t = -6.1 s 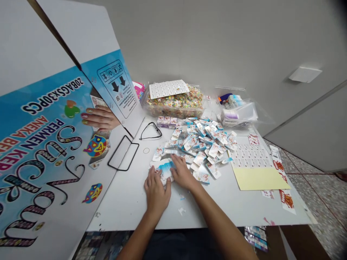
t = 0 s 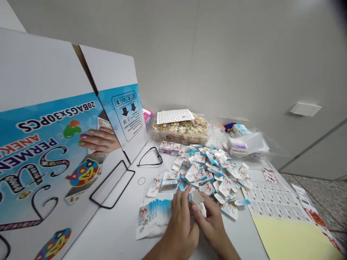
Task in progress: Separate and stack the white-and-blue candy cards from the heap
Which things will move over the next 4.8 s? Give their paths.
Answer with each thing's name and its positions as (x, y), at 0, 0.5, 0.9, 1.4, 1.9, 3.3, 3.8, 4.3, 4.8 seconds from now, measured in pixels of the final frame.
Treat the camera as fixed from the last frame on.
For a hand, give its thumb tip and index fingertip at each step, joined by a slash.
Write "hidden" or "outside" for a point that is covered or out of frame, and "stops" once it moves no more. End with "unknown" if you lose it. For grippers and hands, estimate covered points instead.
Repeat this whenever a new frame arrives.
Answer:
white-and-blue candy card: (196, 201) (198, 207) (189, 206) (187, 211) (191, 206) hidden hidden hidden hidden
white-and-blue candy card: hidden hidden hidden hidden hidden (146, 220) (194, 206) (180, 208) (183, 203)
left hand: (194, 211)/(190, 186) (189, 201)/(197, 200) (189, 201)/(194, 207) (186, 188)/(197, 193) (197, 197)/(199, 198) (134, 168)/(138, 176) (160, 172)/(168, 189) (184, 206)/(192, 202) (188, 196)/(193, 202)
right hand: (194, 208)/(191, 193) (195, 209)/(193, 199) (192, 216)/(189, 201) (194, 201)/(197, 186) (196, 199)/(194, 198) (146, 247)/(141, 230) (193, 216)/(190, 208) (184, 217)/(184, 197) (192, 204)/(192, 193)

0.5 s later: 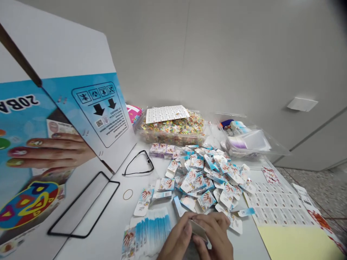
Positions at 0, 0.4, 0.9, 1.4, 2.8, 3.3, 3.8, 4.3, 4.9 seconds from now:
white-and-blue candy card: (198, 231) (187, 232) (185, 239) (190, 232) hidden hidden hidden hidden hidden
white-and-blue candy card: hidden hidden hidden hidden (132, 252) (194, 239) (175, 241) (179, 231) (174, 237)
left hand: (187, 224)/(196, 218) (187, 225)/(193, 232) (182, 207)/(196, 209) (197, 220)/(199, 217) (114, 184)/(121, 193) (148, 191)/(160, 210) (181, 243)/(191, 228) (185, 223)/(192, 227) (178, 212)/(184, 239)
right hand: (195, 236)/(192, 222) (191, 246)/(187, 229) (193, 224)/(196, 203) (196, 224)/(193, 219) outside (193, 249)/(189, 247) (181, 250)/(180, 226) (191, 229)/(191, 217) (178, 238)/(179, 223)

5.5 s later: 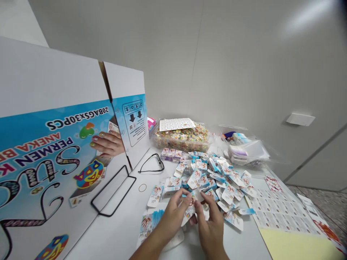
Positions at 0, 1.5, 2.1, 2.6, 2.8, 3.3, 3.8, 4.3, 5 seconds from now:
white-and-blue candy card: hidden hidden (148, 237) (158, 225) (157, 233) (155, 239) (158, 239) (201, 215) (187, 219)
left hand: (193, 194)/(192, 198) (148, 174)/(154, 179) (145, 174)/(149, 179) (143, 172)/(147, 177) (145, 172)/(148, 177) (150, 174)/(153, 178) (153, 175)/(156, 178) (169, 178)/(173, 196) (195, 219)/(197, 221)
right hand: (198, 204)/(198, 197) (169, 240)/(167, 223) (148, 244)/(152, 240) (172, 234)/(166, 236) (169, 247)/(166, 254) (161, 255)/(159, 250) (163, 253)/(158, 251) (200, 216)/(197, 212) (193, 222)/(192, 208)

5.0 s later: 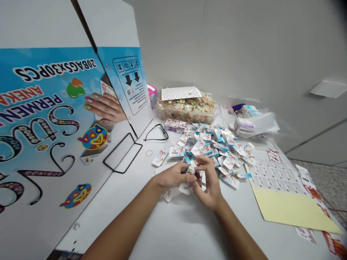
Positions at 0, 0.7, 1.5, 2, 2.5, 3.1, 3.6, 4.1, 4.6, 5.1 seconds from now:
white-and-blue candy card: (189, 178) (193, 174) (188, 171) (183, 166) (184, 172) (187, 173) (187, 172) (194, 165) hidden hidden
white-and-blue candy card: hidden hidden hidden hidden hidden hidden hidden hidden (168, 182) (189, 163)
left hand: (197, 178)/(198, 180) (200, 181)/(196, 180) (187, 159)/(192, 166) (188, 159)/(190, 155) (177, 151)/(189, 161) (180, 154)/(195, 162) (176, 152)/(192, 158) (142, 139)/(157, 143) (142, 139)/(156, 144) (192, 158)/(193, 164)
right hand: (194, 180)/(194, 170) (192, 184)/(192, 178) (192, 175)/(193, 170) (186, 178)/(189, 163) (189, 174)/(188, 168) (192, 171)/(192, 172) (187, 176)/(185, 173) (196, 168)/(196, 164) (176, 188)/(171, 187) (190, 180)/(184, 178)

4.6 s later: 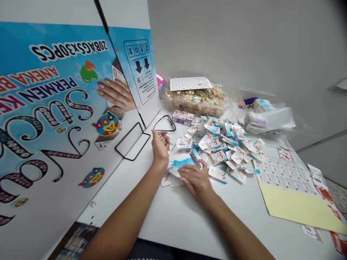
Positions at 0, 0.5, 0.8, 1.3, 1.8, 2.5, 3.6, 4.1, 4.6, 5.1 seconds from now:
white-and-blue candy card: (176, 171) (198, 155) (194, 164) (194, 160) (191, 162) (197, 169) (197, 166) (209, 166) hidden hidden
left hand: (152, 128)/(165, 134) (202, 150)/(201, 156) (198, 158)/(205, 151) (203, 151)/(197, 160) (195, 153)/(199, 151) (195, 149)/(208, 155) (194, 147)/(204, 151) (190, 145)/(199, 143) (155, 133)/(166, 134) (145, 130)/(156, 133)
right hand: (184, 178)/(179, 176) (198, 171)/(193, 168) (196, 177)/(197, 159) (199, 169)/(204, 156) (195, 168)/(198, 157) (203, 163)/(204, 163) (200, 165)/(200, 167) (212, 156)/(213, 150) (189, 173)/(187, 168) (173, 184)/(168, 180)

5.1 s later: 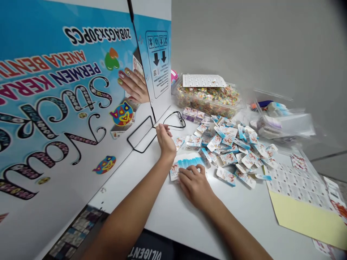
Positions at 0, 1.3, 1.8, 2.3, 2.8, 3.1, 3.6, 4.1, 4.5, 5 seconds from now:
white-and-blue candy card: (176, 172) (209, 169) (203, 172) (201, 176) (202, 174) (202, 173) (203, 165) (199, 174) (199, 177) hidden
left hand: (158, 124)/(168, 127) (214, 181)/(209, 181) (204, 155)/(207, 171) (202, 155)/(213, 174) (198, 151)/(214, 158) (200, 153)/(213, 159) (206, 171)/(207, 154) (203, 157)/(209, 162) (204, 163)/(209, 165) (169, 132)/(183, 139)
right hand: (181, 180)/(177, 175) (211, 183)/(210, 171) (209, 173)/(214, 160) (208, 171)/(210, 163) (209, 166)/(206, 165) (207, 167)/(204, 168) (206, 171)/(204, 167) (204, 178)/(203, 167) (205, 176)/(203, 165) (225, 159)/(240, 148)

